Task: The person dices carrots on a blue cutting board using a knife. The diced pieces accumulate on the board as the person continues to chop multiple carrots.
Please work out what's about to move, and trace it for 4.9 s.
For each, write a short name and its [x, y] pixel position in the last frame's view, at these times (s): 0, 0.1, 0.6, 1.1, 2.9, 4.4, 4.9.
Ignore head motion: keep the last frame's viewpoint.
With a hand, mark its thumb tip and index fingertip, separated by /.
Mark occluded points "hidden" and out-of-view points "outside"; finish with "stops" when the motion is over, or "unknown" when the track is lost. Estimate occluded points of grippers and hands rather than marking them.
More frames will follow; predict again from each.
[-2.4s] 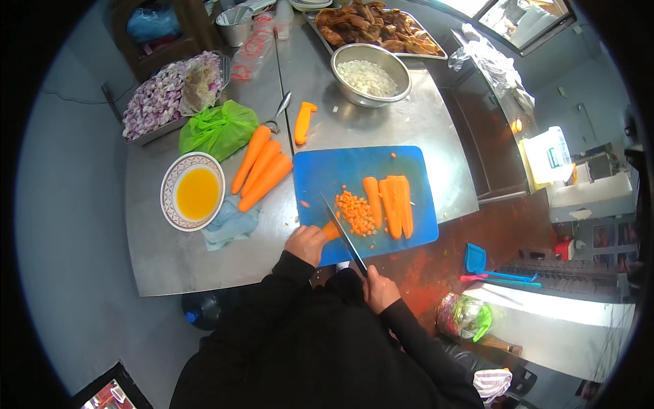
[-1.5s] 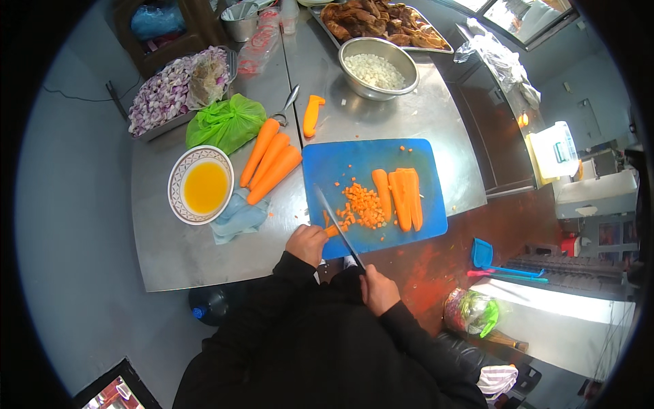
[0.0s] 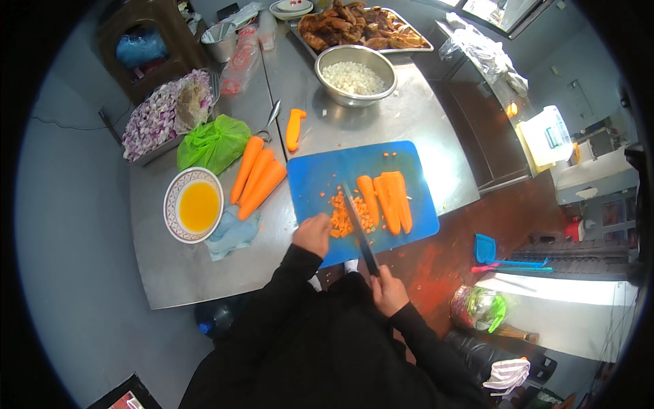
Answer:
kitchen knife with orange handle: [362, 235] [346, 249] [333, 246] [340, 249] [368, 225] [357, 223] [394, 213]
carrot slice: [368, 198] [368, 198] [368, 205] [362, 207] [349, 229] stops
pile of diced carrot: [348, 214] [355, 219] [355, 219] [355, 219] [366, 205] stops
left hand: [329, 227]/[326, 226] [311, 226]/[308, 222] [364, 209]/[366, 177] [355, 214]/[345, 189] [347, 248]/[345, 242] [340, 232]/[337, 222] [341, 239]/[352, 223]
right hand: [371, 279]/[377, 278] [366, 287]/[372, 283] [359, 278]/[364, 273] [363, 273]/[364, 268] [371, 269]/[377, 264] [368, 263]/[374, 260] [395, 257]/[399, 255]

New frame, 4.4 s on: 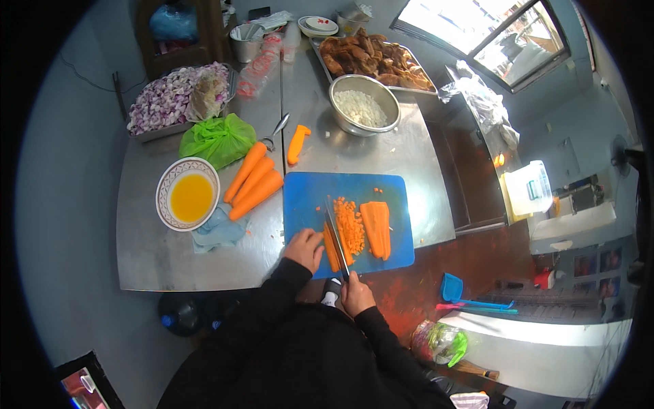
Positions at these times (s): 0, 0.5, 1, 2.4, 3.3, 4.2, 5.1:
kitchen knife with orange handle: [338, 243] [376, 239] [365, 249] [349, 247] [347, 252] [329, 257] [319, 260]
carrot slice: [332, 247] [333, 250] [324, 256] [329, 246] [322, 250] [314, 256] hidden
left hand: [322, 249]/[321, 239] [321, 257]/[334, 243] [318, 261]/[326, 248] [325, 255]/[322, 249] [317, 262]/[314, 256] [308, 265]/[312, 261] [311, 264]/[312, 262]
right hand: [344, 283]/[349, 281] [370, 281]/[374, 279] [366, 288]/[371, 287] [354, 289]/[358, 287] [351, 295]/[357, 292] [342, 300]/[350, 292] [341, 299]/[348, 294]

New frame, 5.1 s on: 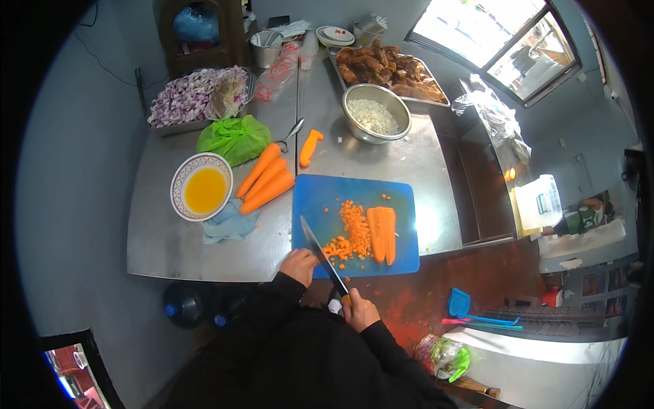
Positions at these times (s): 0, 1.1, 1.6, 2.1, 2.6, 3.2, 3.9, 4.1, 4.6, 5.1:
kitchen knife with orange handle: [325, 261] [338, 262] [416, 263] [415, 264] [341, 268] [352, 244] [353, 252] [354, 253] [411, 261] [363, 255]
stacked carrot slices: [377, 233] [377, 233] [377, 233] [375, 235] [322, 171] [312, 214] [312, 220] stops
long carrot slice: hidden hidden hidden hidden hidden [320, 217] [334, 245] [339, 244] stops
left hand: [316, 264]/[317, 262] [327, 263]/[324, 261] [369, 252]/[391, 215] [356, 232]/[374, 222] [322, 191]/[307, 180] [311, 236]/[297, 220] [326, 247]/[318, 241] [328, 256]/[322, 240] [334, 264]/[327, 232] [335, 263]/[331, 233]
right hand: [344, 301]/[351, 297] [358, 301]/[364, 296] [404, 299]/[404, 299] [405, 299]/[407, 301] [359, 300]/[364, 296] [359, 284]/[366, 277] [357, 295]/[365, 288] [358, 296]/[366, 291] [363, 292]/[371, 287] [354, 293]/[361, 292]

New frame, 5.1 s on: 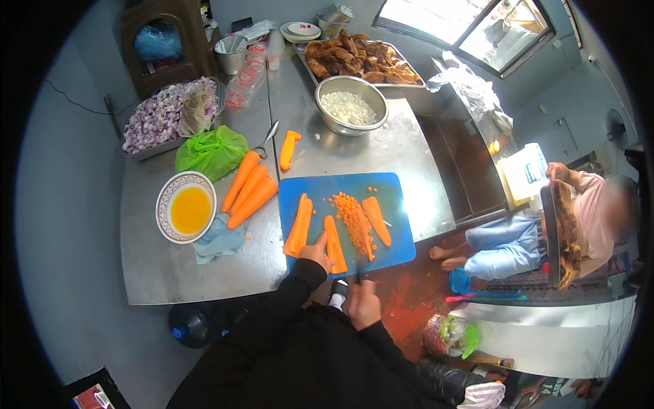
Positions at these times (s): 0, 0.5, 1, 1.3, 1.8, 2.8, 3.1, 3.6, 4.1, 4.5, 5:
kitchen knife with orange handle: [358, 251] [338, 246] [342, 237] [378, 230] [373, 250] [353, 242] [399, 238] [403, 247] [390, 246] [399, 248] [386, 251]
long carrot slice: [334, 245] [339, 246] [332, 253] [346, 251] [344, 247] [344, 246] [353, 256] stops
left hand: [331, 262]/[323, 232] [330, 263]/[324, 235] [325, 262]/[322, 241] [337, 254]/[340, 236] [325, 237]/[330, 229] [334, 253]/[327, 234] [350, 233]/[357, 223] [346, 228]/[349, 228] [347, 232]/[349, 232] [336, 236]/[347, 239] [329, 261]/[345, 248]
right hand: [354, 289]/[361, 287] [342, 291]/[350, 287] [344, 287]/[352, 284] [374, 279]/[378, 273] [372, 294]/[377, 288] [360, 289]/[364, 284] [392, 280]/[394, 277] [397, 288]/[399, 285] [389, 288]/[391, 285] [392, 289]/[394, 286] [386, 294]/[389, 290]

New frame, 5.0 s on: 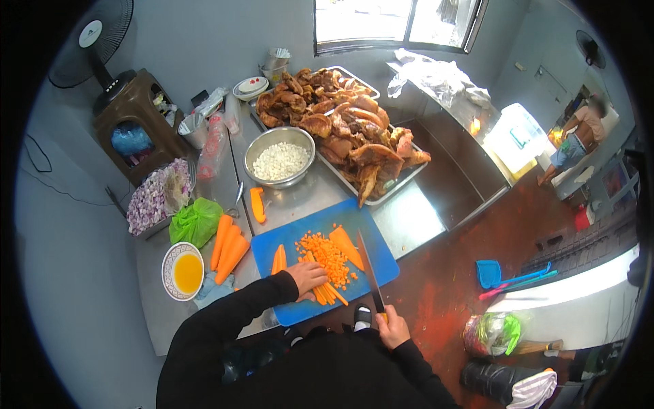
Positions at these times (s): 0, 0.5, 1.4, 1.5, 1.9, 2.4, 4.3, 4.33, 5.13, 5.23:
kitchen knife with orange handle: [370, 274] [333, 278] [345, 269] [343, 269] [340, 270] [341, 280] [328, 295] [328, 293] [331, 289] [331, 288]
long carrot slice: [323, 289] [317, 292] [316, 277] [314, 278] [315, 276] [317, 280] [315, 288] stops
left hand: [314, 296]/[326, 281] [309, 299]/[314, 289] [311, 288]/[305, 273] [309, 291]/[303, 273] [314, 292]/[307, 278] [326, 282]/[321, 271] [318, 299]/[313, 290] [318, 299]/[313, 289] [316, 300]/[310, 292] [315, 302]/[309, 293]
right hand: [378, 317]/[382, 312] [360, 311]/[364, 307] [364, 299]/[370, 295] [361, 302]/[367, 298] [358, 305]/[364, 302] [368, 310]/[373, 307] [359, 324]/[358, 318] stops

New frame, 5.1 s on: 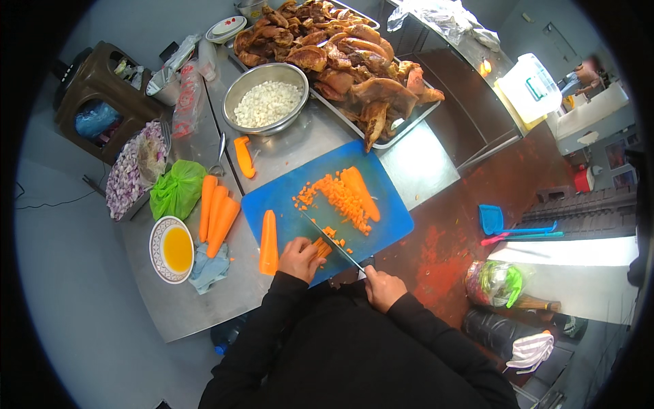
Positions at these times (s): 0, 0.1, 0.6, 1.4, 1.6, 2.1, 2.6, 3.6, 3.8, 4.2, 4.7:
kitchen knife with orange handle: [337, 246] [337, 245] [334, 251] [303, 235] [344, 270] [340, 269] [302, 239] [322, 270] [338, 253] [329, 252] [320, 253]
long carrot slice: [321, 248] [318, 251] [320, 252] [318, 255] [318, 253] [318, 255] [311, 256] [311, 261] [314, 255] stops
left hand: [322, 261]/[315, 253] [321, 263]/[313, 254] [322, 260]/[319, 250] [319, 259]/[318, 252] [319, 258]/[317, 252] [320, 260]/[316, 255] [313, 264]/[312, 259] [308, 268]/[309, 264] [315, 261]/[315, 257] stops
right hand: [367, 283]/[371, 277] [367, 283]/[371, 277] [366, 283]/[368, 276] [341, 277]/[342, 269] [371, 301]/[369, 290] [376, 304]/[376, 298] [335, 281]/[337, 278] [352, 305]/[353, 300] [366, 294]/[369, 289] [361, 294]/[362, 288] [355, 293]/[355, 288]

